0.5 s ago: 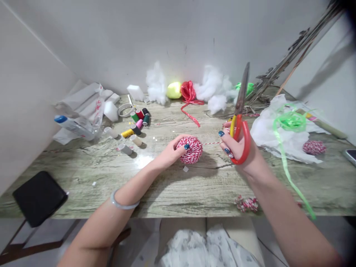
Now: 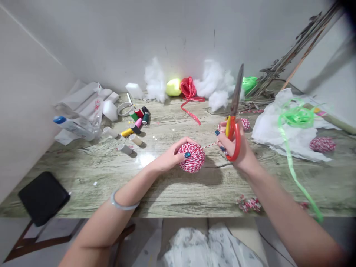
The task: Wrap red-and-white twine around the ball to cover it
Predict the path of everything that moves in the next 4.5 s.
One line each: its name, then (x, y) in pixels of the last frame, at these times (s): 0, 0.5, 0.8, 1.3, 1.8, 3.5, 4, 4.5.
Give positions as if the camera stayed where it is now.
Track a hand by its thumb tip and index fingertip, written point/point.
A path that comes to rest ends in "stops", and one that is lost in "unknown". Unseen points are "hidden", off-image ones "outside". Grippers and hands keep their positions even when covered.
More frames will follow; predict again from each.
large red-and-white twine-wrapped ball: (191, 157) (190, 161) (189, 176) (190, 160) (186, 153) (181, 157) (183, 162) (192, 160)
red-and-yellow handled scissors: (233, 122) (221, 129) (223, 129) (262, 115) (250, 118) hidden (223, 156) (217, 160)
left hand: (192, 158)/(196, 149) (185, 160)/(200, 150) (190, 172)/(207, 151) (195, 156)/(202, 136) (183, 145)/(194, 138) (185, 159)/(196, 131) (188, 168)/(201, 136) (196, 160)/(204, 150)
right hand: (213, 133)/(224, 126) (208, 140)/(217, 133) (210, 140)/(218, 132) (234, 126)/(243, 119) (227, 129)/(235, 124) unknown

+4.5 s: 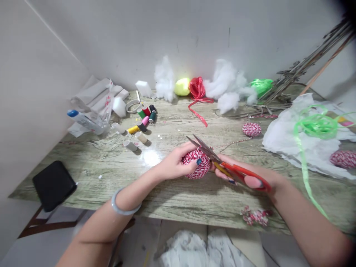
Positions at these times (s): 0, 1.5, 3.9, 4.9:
left hand: (200, 164)/(209, 154) (199, 156)/(198, 164) (197, 153)/(196, 158) (198, 154)/(196, 160)
right hand: (245, 181)/(215, 172) (254, 178)/(211, 174) (228, 180)/(205, 171) unknown

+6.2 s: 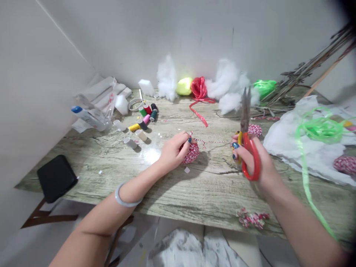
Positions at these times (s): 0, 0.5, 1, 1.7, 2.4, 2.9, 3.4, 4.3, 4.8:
large red-and-white twine-wrapped ball: (190, 152) (191, 156) (189, 156) (182, 148) (183, 151) (184, 151) (187, 154) (186, 159) (198, 156)
red-and-yellow handled scissors: (246, 139) (211, 124) (173, 120) (177, 120) stops
small red-and-white twine skein: (254, 131) (254, 131) (254, 131) (304, 76) (254, 109) stops
left hand: (188, 141)/(193, 146) (192, 149)/(192, 155) (189, 148)/(189, 153) (181, 136)/(186, 128) (183, 136)/(181, 142) (184, 137)/(183, 143) (187, 143)/(186, 147) (182, 140)/(191, 150) (201, 161)/(206, 145)
right hand: (233, 145)/(234, 139) (209, 129)/(213, 120) (172, 115)/(173, 112) (289, 87)/(289, 76) unknown

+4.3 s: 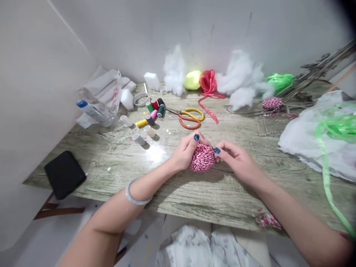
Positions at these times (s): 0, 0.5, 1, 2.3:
large red-and-white twine-wrapped ball: (202, 157) (213, 154) (211, 156) (210, 149)
left hand: (199, 137)/(206, 147) (218, 159)/(222, 142) (219, 172)/(215, 148) (210, 151)/(209, 142)
right hand: (215, 150)/(216, 158) (219, 144)/(221, 151) (218, 150)/(219, 154) (221, 142)/(221, 141)

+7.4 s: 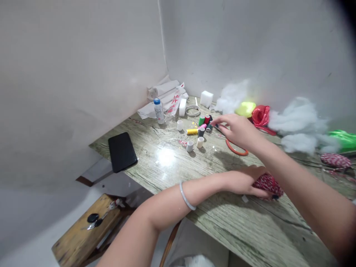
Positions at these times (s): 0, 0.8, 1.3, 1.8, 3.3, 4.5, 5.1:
large red-and-white twine-wrapped ball: (268, 185) (264, 183) (262, 177) (257, 162) (281, 194) (262, 184) (263, 184)
dark gray thread spool: (201, 132) (210, 127) (263, 129) (292, 175) (299, 179) (208, 132) (206, 132)
left hand: (278, 202)/(284, 175) (276, 201)/(276, 177) (273, 190)/(266, 171) (263, 170)/(258, 146) (282, 214)/(302, 184) (271, 199)/(277, 173) (271, 197)/(279, 174)
right hand: (217, 129)/(210, 127) (216, 125)/(211, 124) (271, 135)/(267, 127) (298, 183)/(300, 175) (301, 185)/(299, 176) (209, 132)/(206, 128) (208, 121)/(197, 118)

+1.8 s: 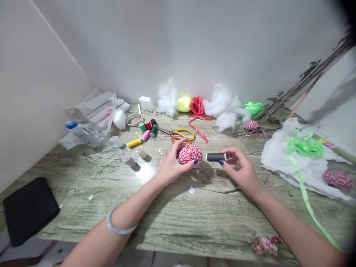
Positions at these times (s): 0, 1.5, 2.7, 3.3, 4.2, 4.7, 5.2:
large red-and-white twine-wrapped ball: (190, 156) (208, 180) (199, 175) (198, 175) (199, 174) (202, 174) (201, 173)
dark gray thread spool: (216, 157) (220, 159) (149, 141) stops
bunch of pink, green and red thread spools: (146, 130) (146, 130) (146, 130) (146, 130) (145, 134) (142, 93) (153, 123)
left hand: (194, 162)/(189, 141) (212, 198)/(219, 164) (205, 187)/(208, 159) (204, 185)/(208, 160) (206, 187)/(208, 158) (208, 190)/(207, 163) (207, 188)/(206, 161)
right hand: (221, 162)/(221, 154) (223, 162)/(220, 156) (150, 141)/(148, 137) (149, 129)/(137, 129) (146, 138)/(142, 140) (139, 101)/(137, 95) unknown

